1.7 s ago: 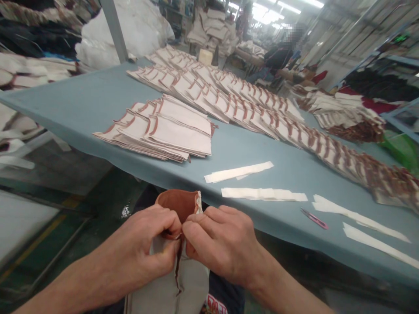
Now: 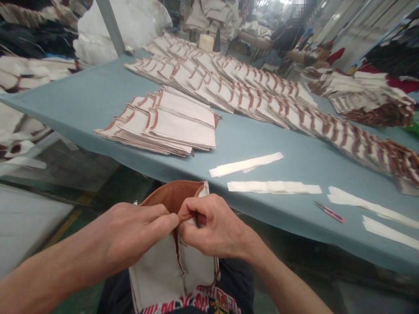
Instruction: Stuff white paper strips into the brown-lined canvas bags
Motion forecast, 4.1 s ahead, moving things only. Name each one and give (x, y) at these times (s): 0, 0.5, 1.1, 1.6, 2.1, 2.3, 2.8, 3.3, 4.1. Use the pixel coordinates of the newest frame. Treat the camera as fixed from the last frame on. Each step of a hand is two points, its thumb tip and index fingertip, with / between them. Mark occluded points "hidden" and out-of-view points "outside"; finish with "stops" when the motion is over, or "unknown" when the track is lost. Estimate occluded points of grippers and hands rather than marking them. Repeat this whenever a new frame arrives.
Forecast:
brown-lined canvas bag: (174, 253) (173, 254) (163, 252) (164, 254) (167, 253) (166, 252) (165, 239) (160, 250) (181, 254)
left hand: (149, 224)/(165, 238) (153, 224)/(161, 242) (166, 226)/(155, 247) (178, 226)/(159, 251) (173, 219)/(148, 247) (166, 224)/(152, 244) unknown
right hand: (184, 230)/(188, 234) (180, 232)/(187, 233) (189, 234)/(185, 243) (186, 238)/(190, 250) (189, 232)/(193, 237) (187, 225)/(196, 237) (185, 239)/(202, 239) (201, 260)/(202, 248) (167, 276)/(199, 260)

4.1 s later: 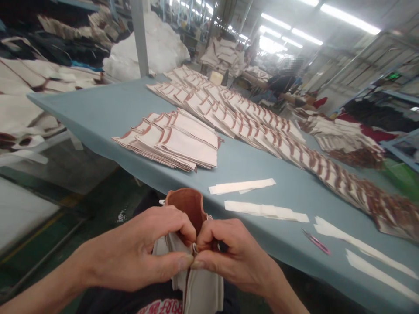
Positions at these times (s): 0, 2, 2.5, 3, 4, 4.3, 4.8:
brown-lined canvas bag: (190, 257) (201, 271) (185, 267) (184, 268) (177, 264) (190, 257) (183, 268)
right hand: (183, 270)/(203, 265) (194, 246)/(200, 247) (199, 253)/(202, 258) (181, 253)/(193, 255) (183, 272)/(209, 256) (180, 264)/(206, 252) (198, 276)/(199, 242)

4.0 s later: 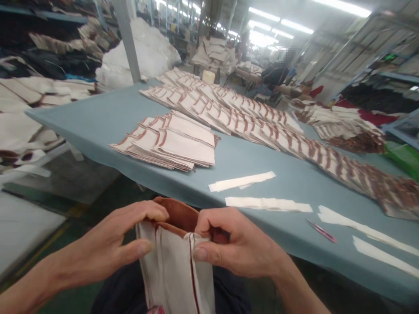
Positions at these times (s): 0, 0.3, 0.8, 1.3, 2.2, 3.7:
brown-lined canvas bag: (177, 260) (188, 253) (183, 263) (189, 263) (189, 249) (173, 253)
left hand: (157, 232)/(161, 229) (193, 251)/(177, 252) (199, 246)/(182, 261) (195, 239)/(186, 260) (195, 234)/(184, 254) (183, 229)/(176, 258)
right hand: (179, 265)/(208, 250) (179, 259)/(204, 247) (196, 269)/(199, 239) (191, 275)/(204, 246) (204, 238)/(208, 242) (195, 258)/(183, 233)

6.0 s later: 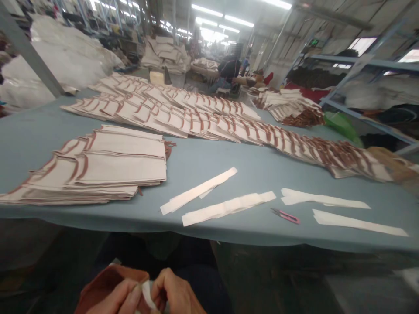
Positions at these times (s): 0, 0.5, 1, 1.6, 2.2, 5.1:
brown-lined canvas bag: hidden hidden (109, 293) (148, 285) (150, 283) (115, 311)
white paper strip: (200, 190) (200, 190) (199, 189) (201, 189) (201, 187) (119, 283)

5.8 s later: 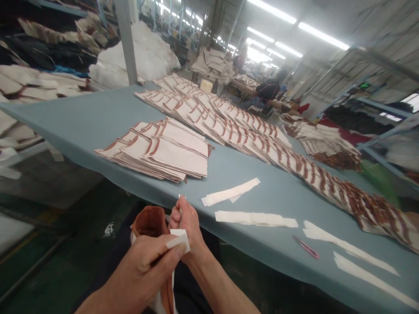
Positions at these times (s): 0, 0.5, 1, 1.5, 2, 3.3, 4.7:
brown-lined canvas bag: (155, 257) (162, 258) (177, 260) (170, 266) (162, 271) (149, 288) (162, 266)
white paper strip: (178, 238) (188, 258) (205, 245) (203, 242) (192, 255) (167, 262) (193, 261)
left hand: (184, 244)/(184, 261) (186, 246)/(188, 263) (212, 251)/(200, 280) (202, 250)/(193, 281) (192, 263)/(186, 292) outside (182, 253)/(191, 267)
right hand: (182, 192)/(179, 212) (216, 236)/(210, 240) (215, 235)/(200, 244) (210, 231)/(197, 244) (219, 220)/(208, 213) (168, 256)/(165, 280) (186, 251)/(191, 269)

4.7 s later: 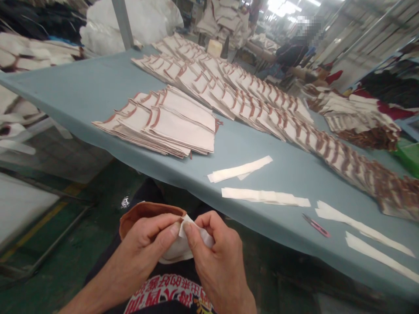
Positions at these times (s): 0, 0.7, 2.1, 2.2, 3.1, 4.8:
brown-lined canvas bag: (162, 235) (162, 234) (164, 234) (164, 235) (162, 237) (170, 249)
white paper strip: (195, 232) (191, 229) (189, 229) (189, 229) (186, 254) (190, 287)
left hand: (183, 224)/(193, 237) (180, 221)/(178, 238) (179, 216)/(172, 238) (178, 216)/(172, 237) (168, 236)/(169, 253) (185, 243)/(189, 253)
right hand: (187, 222)/(193, 239) (186, 221)/(191, 236) (184, 222)/(191, 235) (184, 222)/(190, 234) (173, 230)/(184, 242) (187, 293)/(212, 231)

